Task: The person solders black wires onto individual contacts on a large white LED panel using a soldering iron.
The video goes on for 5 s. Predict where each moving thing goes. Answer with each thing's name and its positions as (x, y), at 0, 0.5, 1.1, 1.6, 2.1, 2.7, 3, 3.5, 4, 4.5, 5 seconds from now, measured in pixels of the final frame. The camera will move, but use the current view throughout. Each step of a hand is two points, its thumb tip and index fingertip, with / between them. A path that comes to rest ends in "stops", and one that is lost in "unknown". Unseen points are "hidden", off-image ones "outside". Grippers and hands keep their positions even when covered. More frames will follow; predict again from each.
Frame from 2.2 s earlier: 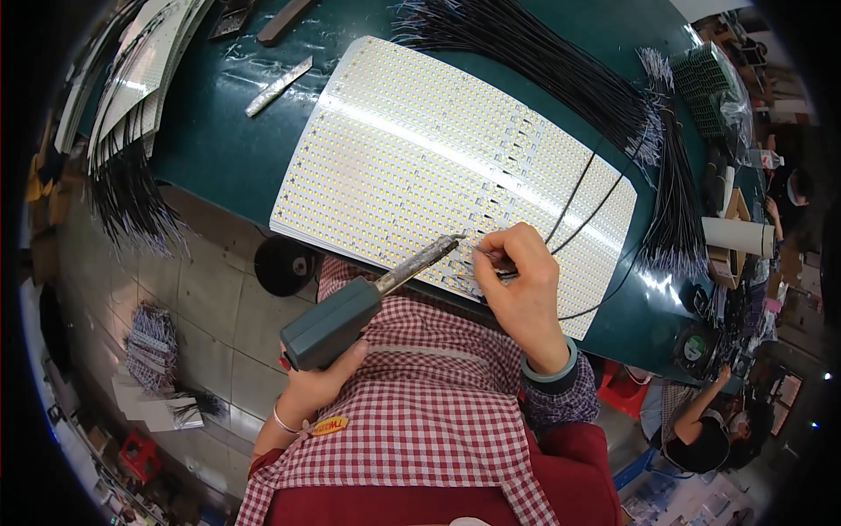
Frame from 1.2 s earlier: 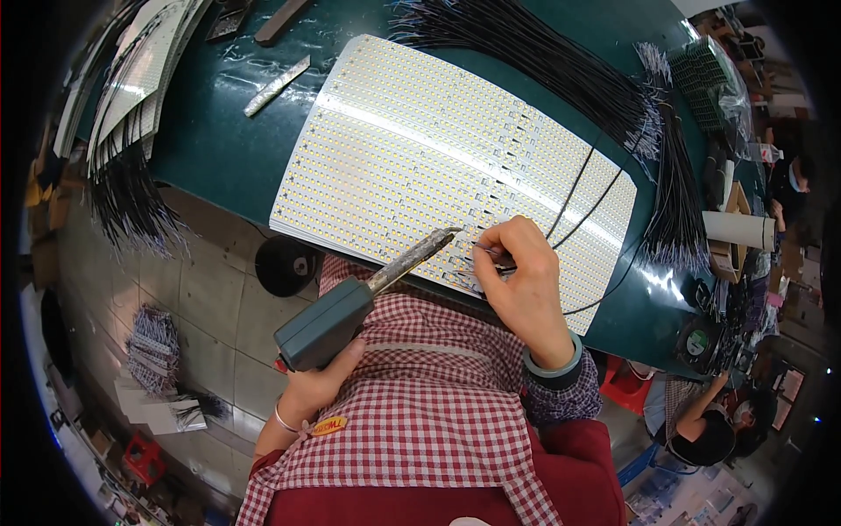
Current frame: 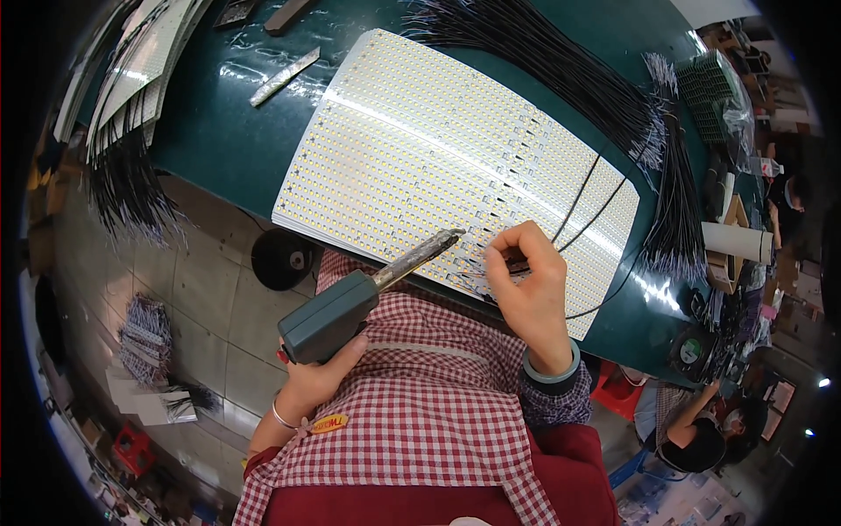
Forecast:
gray-green soldering gun: (360, 292) (371, 300) (335, 287) (348, 290) (378, 306) (317, 275) (286, 242) (285, 243) (282, 240) (340, 258) (374, 279)
black wire: (581, 189) (580, 191) (581, 187) (580, 179) (580, 181) (586, 172) stops
black wire: hidden hidden hidden hidden hidden hidden hidden hidden (505, 46) (564, 156) (565, 165)
left hand: (361, 341)/(355, 318) (367, 342)/(361, 325) (341, 333)/(331, 306) (345, 334)/(338, 302) (365, 340)/(359, 314) (326, 325)/(311, 281) (300, 297)/(279, 250) (301, 292)/(277, 252) (301, 294)/(275, 247) (344, 320)/(329, 271) (370, 327)/(363, 302)
right hand: (494, 250)/(502, 252) (483, 252)/(493, 253) (486, 253)/(496, 253) (488, 256)/(496, 251) (488, 254)/(496, 252) (487, 254)/(494, 250) (511, 170)/(514, 164) outside (443, 40)/(450, 37) (504, 232)/(512, 230) (499, 243)/(507, 239)

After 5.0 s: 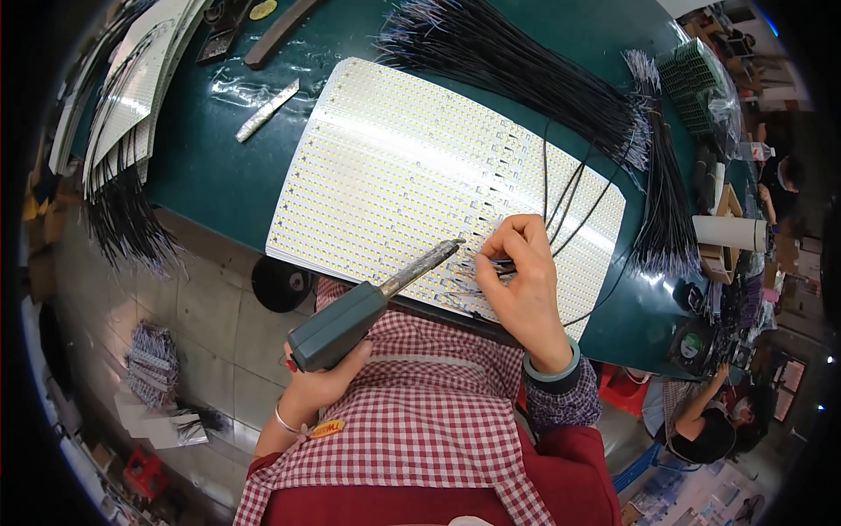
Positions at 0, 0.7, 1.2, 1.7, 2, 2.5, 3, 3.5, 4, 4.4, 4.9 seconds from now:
right hand: (486, 259)/(493, 255) (484, 260)/(490, 253) (483, 264)/(488, 259) (481, 261)/(487, 254) (486, 259)/(491, 250) (477, 259)/(484, 250) (477, 259)/(485, 250) (495, 258)/(501, 248) (509, 270)/(511, 261) (512, 264)/(516, 255) (493, 251)/(501, 250)

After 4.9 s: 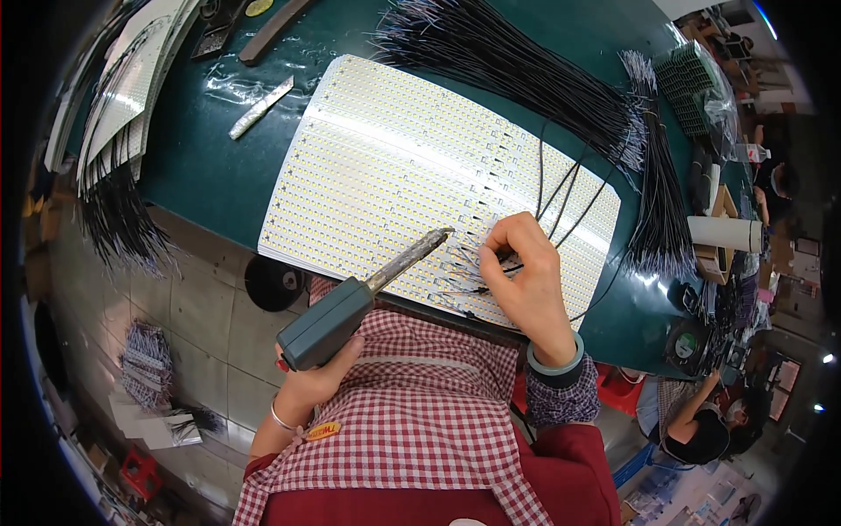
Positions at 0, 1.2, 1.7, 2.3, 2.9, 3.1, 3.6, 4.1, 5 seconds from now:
gray-green soldering gun: (356, 295) (377, 292) (365, 290) (366, 290) (374, 293) (364, 294) (354, 286) (336, 273) (285, 273)
left hand: (358, 341)/(350, 324) (368, 332)/(364, 316) (364, 336)/(356, 315) (364, 334)/(357, 314) (366, 335)/(361, 318) (362, 336)/(355, 318) (358, 334)/(347, 309) (346, 325)/(331, 293) (308, 312)/(285, 281)
right hand: (488, 251)/(496, 250) (491, 247)/(498, 247) (490, 246)/(498, 245) (488, 247)/(495, 247) (488, 246)/(494, 246) (488, 246)/(495, 245) (485, 248)/(494, 245) (523, 254)/(532, 247) (395, 44)/(395, 40)

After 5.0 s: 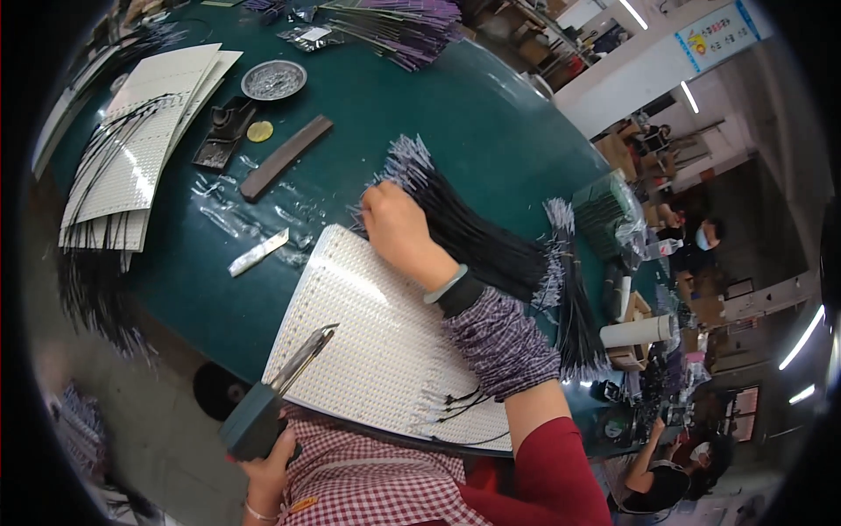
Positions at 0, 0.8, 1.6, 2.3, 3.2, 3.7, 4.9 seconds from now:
gray-green soldering gun: (269, 397) (243, 372) (293, 411) (348, 413) (361, 412) (364, 413) (351, 405)
black wire: hidden (479, 237) (528, 341) (522, 349) stops
left hand: (291, 432)/(269, 404) (253, 401)/(237, 380) (304, 451)/(290, 416) (355, 451)/(344, 431) (358, 448)/(351, 432) (358, 449)/(353, 434) (354, 446)/(344, 430)
right hand: (373, 209)/(373, 205) (451, 179)/(453, 177) (451, 358)/(455, 356) (440, 369)/(446, 367) stops

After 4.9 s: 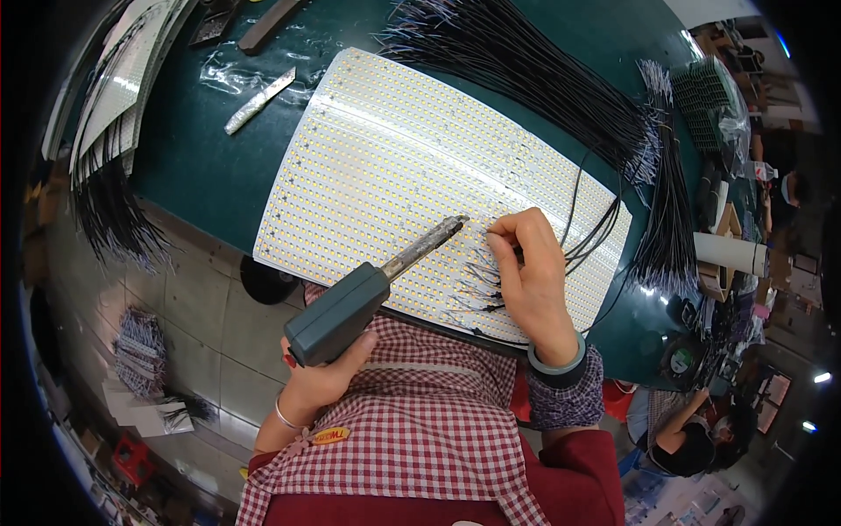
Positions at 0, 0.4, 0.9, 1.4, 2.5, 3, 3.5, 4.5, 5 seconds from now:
gray-green soldering gun: (372, 281) (383, 289) (391, 292) (358, 292) (303, 262) (294, 261) (327, 258) (389, 273) (397, 281)
left hand: (371, 336)/(361, 315) (378, 338)/(370, 319) (382, 339)/(374, 318) (365, 347)/(356, 320) (321, 313)/(303, 283) (314, 313)/(294, 281) (343, 318)/(327, 281) (385, 325)/(378, 303) (387, 323)/(384, 305)
right hand: (493, 240)/(502, 235) (491, 239)/(500, 234) (488, 242)/(500, 239) (488, 242)/(498, 241) (425, 34)/(421, 29) (426, 31)/(424, 26) (510, 188)/(501, 176) (503, 229)/(510, 231) (501, 229)/(509, 232)

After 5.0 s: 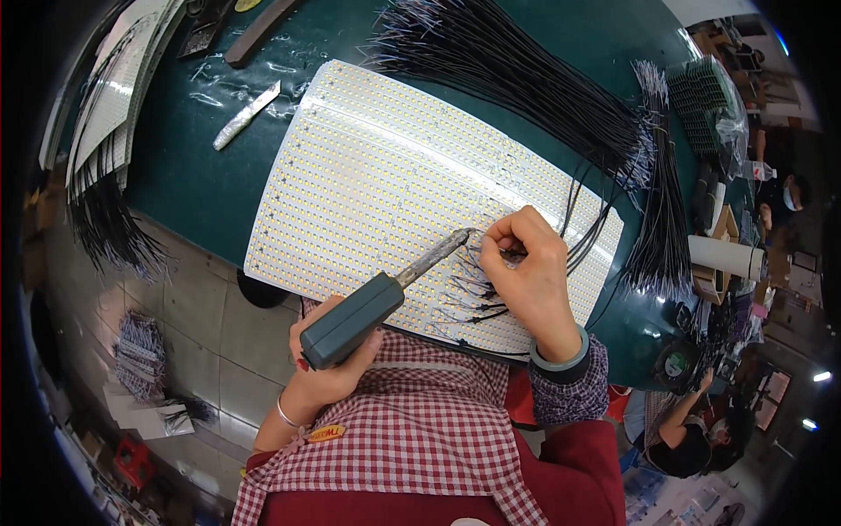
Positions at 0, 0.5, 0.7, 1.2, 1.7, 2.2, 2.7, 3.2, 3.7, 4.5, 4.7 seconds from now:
gray-green soldering gun: (385, 292) (375, 294) (374, 290) (382, 289) (386, 291) (374, 291) (366, 286) (367, 284) (368, 282) (381, 288) (382, 288)

